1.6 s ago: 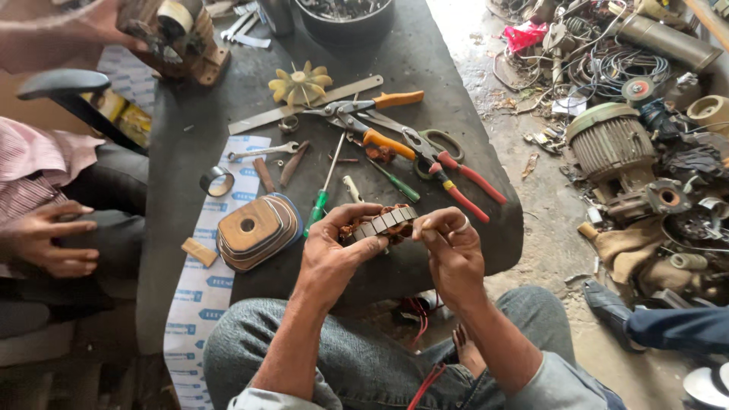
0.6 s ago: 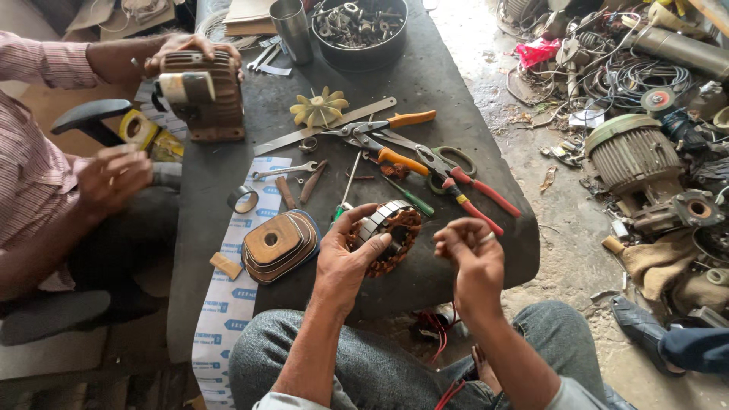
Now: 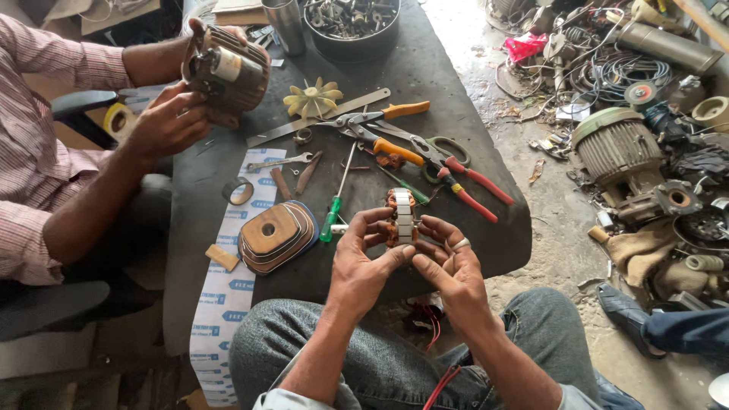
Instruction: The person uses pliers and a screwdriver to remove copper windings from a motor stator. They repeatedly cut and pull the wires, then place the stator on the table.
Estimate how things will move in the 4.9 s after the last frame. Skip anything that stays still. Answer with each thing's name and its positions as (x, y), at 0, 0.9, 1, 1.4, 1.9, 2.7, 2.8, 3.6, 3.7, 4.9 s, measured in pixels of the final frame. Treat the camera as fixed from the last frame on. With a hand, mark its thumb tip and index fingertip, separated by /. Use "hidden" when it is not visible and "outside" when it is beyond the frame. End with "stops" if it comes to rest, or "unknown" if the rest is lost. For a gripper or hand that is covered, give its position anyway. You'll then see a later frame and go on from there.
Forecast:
motor stator with copper windings: (402, 219) (399, 224) (400, 226) (397, 229) (394, 228) (397, 228) (398, 230) (400, 242) (400, 242) (405, 221)
left hand: (411, 250)/(392, 213) (397, 252)/(388, 222) (395, 252)/(386, 223) (385, 248)/(377, 217) (389, 224)/(380, 202) (402, 185)/(400, 189) (400, 186)/(399, 190) (400, 198)/(402, 202) (401, 197)/(401, 201) (395, 225)/(385, 195)
right hand: (420, 257)/(425, 221) (422, 228)/(418, 223) (423, 226)/(420, 223) (433, 226)/(431, 228) (421, 228)/(419, 221) (427, 231)/(409, 218) (430, 233)/(410, 219) (428, 235)/(423, 242) (428, 234)/(424, 242) (441, 266)/(438, 249)

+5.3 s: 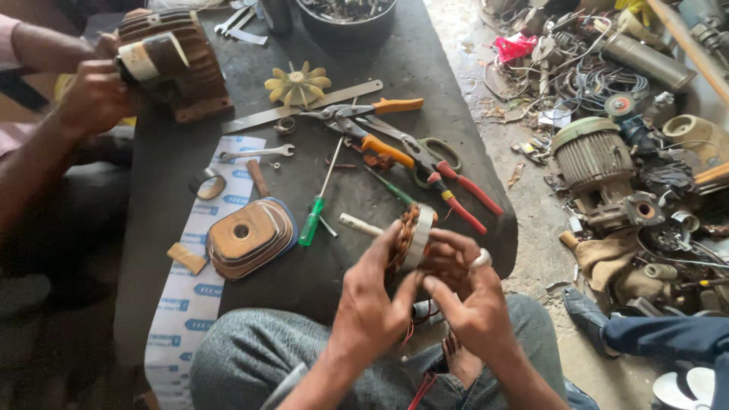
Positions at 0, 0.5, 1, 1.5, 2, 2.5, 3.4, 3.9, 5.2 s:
motor stator with copper windings: (415, 239) (379, 234) (386, 233) (387, 237) (389, 238) (389, 239) (404, 232) (402, 236) (419, 262)
red-handled pliers: (445, 182) (445, 182) (445, 182) (445, 182) (445, 182) (445, 182) (461, 201) (497, 287) (487, 382)
small green tester screwdriver: (393, 189) (393, 189) (461, 166) (406, 179) (379, 170) (371, 176) (457, 226) stops
left hand: (413, 273)/(402, 223) (375, 249)/(355, 209) (390, 238)/(379, 198) (387, 238)/(381, 203) (384, 237)/(382, 204) (383, 239)/(381, 210) (406, 231)/(383, 214) (395, 280)/(390, 178) (418, 311)/(420, 239)
right hand: (430, 282)/(438, 235) (410, 208)/(411, 196) (468, 163)/(476, 139) (410, 171)/(407, 146) (380, 157)/(368, 138) (364, 154)/(355, 149) (467, 239)/(480, 215) (493, 309)/(480, 290) outside/(468, 375)

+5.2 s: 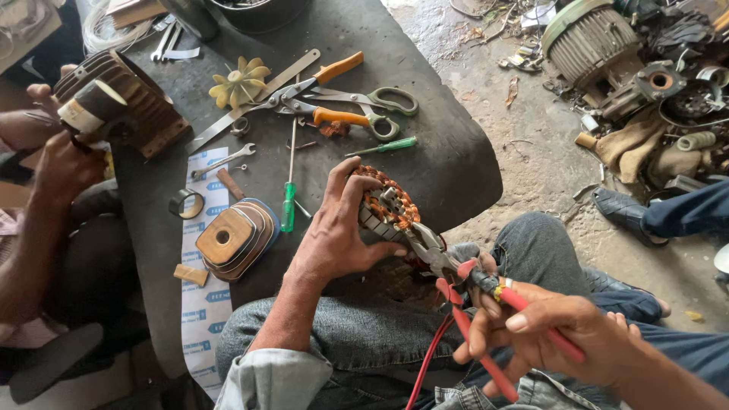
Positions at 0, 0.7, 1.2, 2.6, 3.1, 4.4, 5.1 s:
red-handled pliers: (478, 294) (453, 297) (443, 307) (447, 299) (422, 298) (417, 291) (428, 125)
bundle of copper wire: hidden hidden hidden (390, 226) (381, 228) (373, 226) (372, 178)
left hand: (400, 251)/(377, 183) (397, 258)/(377, 196) (399, 256)/(372, 195) (397, 250)/(372, 200) (395, 246)/(368, 199) (378, 230)/(377, 221) (365, 193)/(364, 188)
right hand: (514, 315)/(460, 293) (476, 335)/(454, 314) (474, 361)/(443, 325) (474, 347)/(451, 318) (433, 336)/(422, 291) (432, 333)/(424, 311) (406, 202)/(400, 157)

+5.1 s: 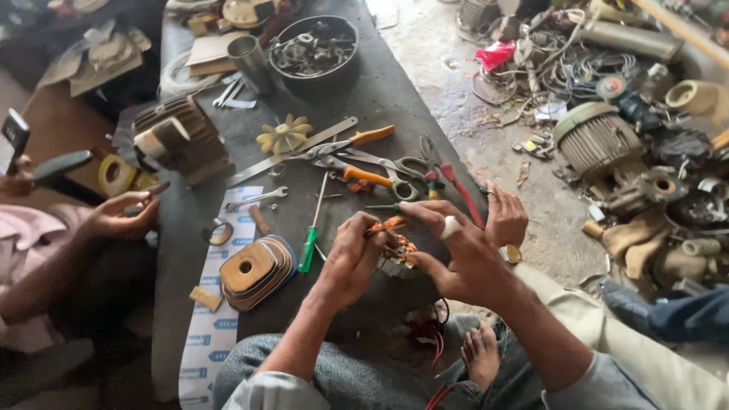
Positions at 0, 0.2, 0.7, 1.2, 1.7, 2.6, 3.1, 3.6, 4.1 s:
motor stator with copper windings: (394, 253) (395, 256) (390, 262) (374, 269) (374, 252) (384, 238) stops
red-handled pliers: (444, 180) (444, 180) (444, 180) (444, 180) (441, 188) (418, 163) stops
bundle of copper wire: (386, 225) (386, 229) (401, 226) (381, 174) (361, 193) stops
left hand: (380, 238)/(379, 233) (384, 237)/(379, 222) (383, 236)/(384, 227) (379, 238)/(358, 221) (391, 280)/(374, 214) (360, 243)/(358, 210) (363, 252)/(355, 213) (363, 250)/(355, 212) (368, 250)/(365, 212)
right hand: (417, 250)/(415, 209) (397, 231)/(391, 214) (403, 240)/(394, 216) (391, 164)/(389, 172) (414, 182)/(433, 147) (475, 364)/(470, 349) (420, 235)/(415, 217) (415, 236)/(408, 228) (414, 241)/(412, 239)

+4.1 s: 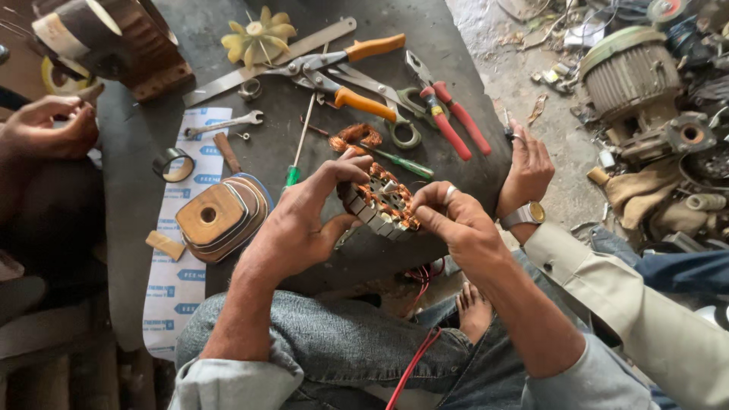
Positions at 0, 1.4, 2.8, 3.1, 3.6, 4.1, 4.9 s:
left hand: (361, 222)/(363, 175) (340, 215)/(344, 176) (340, 219)/(345, 181) (336, 212)/(343, 178) (412, 236)/(362, 174) (400, 242)/(380, 189) (417, 208)/(407, 194)
right hand: (418, 211)/(415, 207) (457, 194)/(451, 193) (445, 216)/(446, 226) (476, 207)/(468, 209) (439, 177)/(434, 175) (435, 194)/(436, 192) (433, 139)/(457, 113)

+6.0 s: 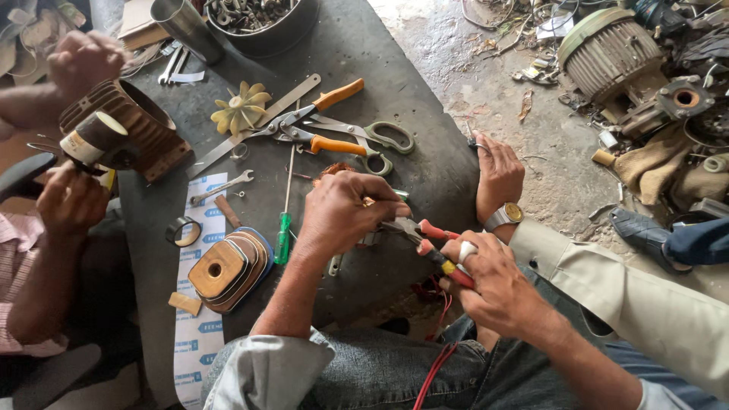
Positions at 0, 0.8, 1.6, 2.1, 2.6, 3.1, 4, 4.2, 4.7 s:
red-handled pliers: (439, 248) (445, 203) (415, 134) stops
left hand: (407, 210)/(396, 200) (382, 175)/(375, 171) (326, 255)/(297, 222) (372, 253)/(331, 209) (370, 252)/(329, 208) (370, 253)/(330, 208) (369, 252)/(328, 211) (368, 254)/(336, 209) (365, 257)/(371, 222)
right hand: (443, 282)/(434, 253) (441, 241)/(450, 217) (384, 245)/(383, 218) (397, 231)/(396, 227) (398, 219)/(396, 210) (394, 231)/(394, 222) (391, 234)/(383, 220) (387, 236)/(381, 222) (385, 237)/(379, 223)

